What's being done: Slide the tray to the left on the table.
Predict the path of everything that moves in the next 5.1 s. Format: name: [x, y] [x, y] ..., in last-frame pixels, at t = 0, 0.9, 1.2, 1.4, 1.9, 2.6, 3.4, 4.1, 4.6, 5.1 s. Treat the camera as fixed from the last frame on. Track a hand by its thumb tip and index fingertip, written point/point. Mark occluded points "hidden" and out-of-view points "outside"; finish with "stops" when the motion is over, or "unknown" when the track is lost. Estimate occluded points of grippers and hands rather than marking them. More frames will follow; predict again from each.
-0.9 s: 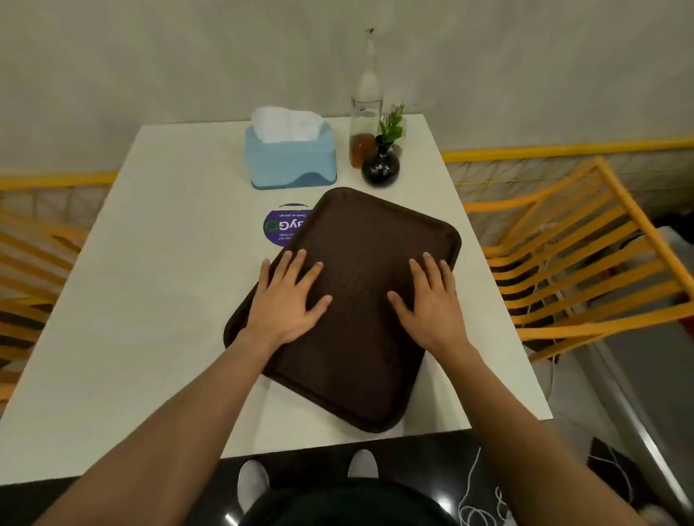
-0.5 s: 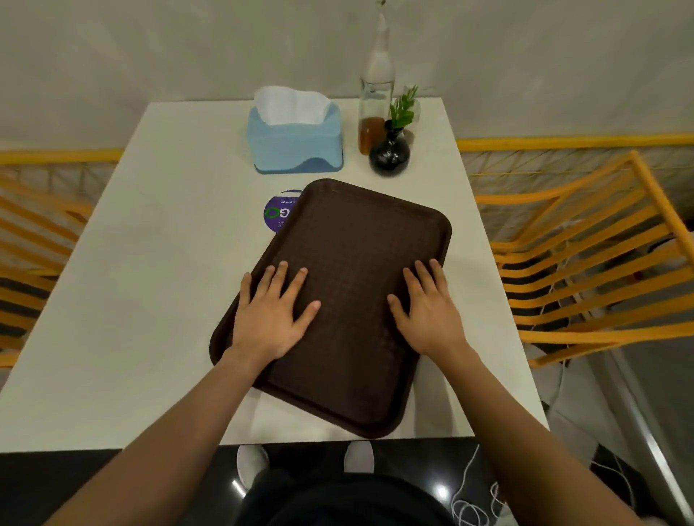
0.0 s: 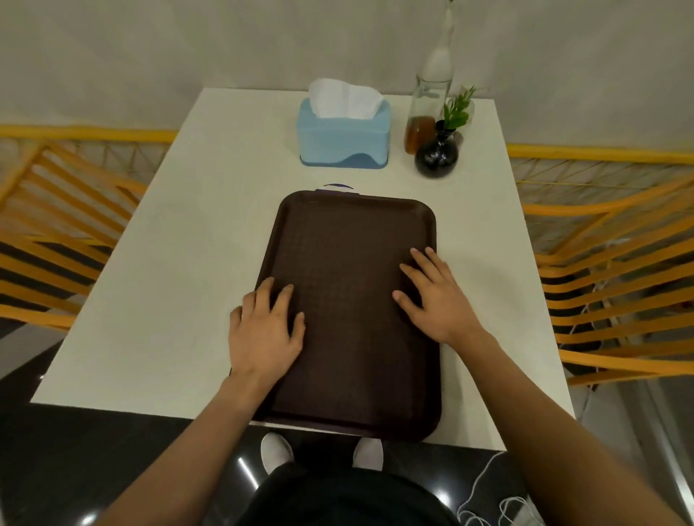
dark brown plastic tray: [351, 304] [295, 301] [251, 293] [224, 287] [201, 267] [218, 253] [210, 250] [211, 250] [206, 254] [204, 235]
left hand: [299, 315]/[285, 289] [206, 316]/[196, 292] [159, 307]/[147, 284] [130, 298]/[121, 275] [110, 268]/[104, 243] [137, 253]/[135, 231] [131, 250]/[131, 225] [132, 248]/[131, 223] [132, 246]/[129, 220] [168, 219]/[163, 186]
right hand: [397, 289]/[405, 264] [369, 273]/[376, 250] [317, 264]/[328, 243] [292, 260]/[305, 239] [267, 248]/[282, 228] [266, 260]/[295, 233] [253, 259]/[287, 232] [255, 259]/[287, 232] [253, 260]/[290, 235] [271, 237]/[306, 217]

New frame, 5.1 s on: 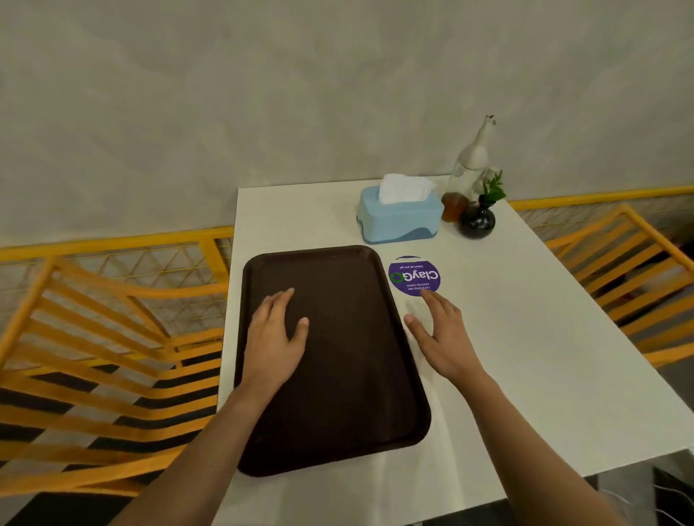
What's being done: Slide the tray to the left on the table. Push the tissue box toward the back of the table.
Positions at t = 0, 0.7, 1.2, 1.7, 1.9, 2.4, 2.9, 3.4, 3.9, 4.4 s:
light blue tissue box: [400, 212] [400, 212] [401, 211] [399, 210] [386, 200] [325, 184] [275, 198] [277, 202] [271, 188] [274, 185]
left hand: [304, 317]/[289, 286] [402, 234]/[360, 209] [394, 224]/[351, 200] [394, 224]/[370, 206] [379, 215]/[355, 195] [313, 198]/[289, 174] [259, 212]/[236, 189] [263, 225]/[238, 193] [254, 213]/[231, 190] [255, 209]/[241, 202]
right hand: [409, 314]/[425, 290] [441, 223]/[456, 200] [422, 222]/[439, 200] [420, 221]/[431, 200] [409, 212]/[419, 190] [347, 194]/[359, 174] [296, 205]/[307, 186] [293, 209]/[304, 189] [290, 197]/[300, 177] [296, 203]/[303, 189]

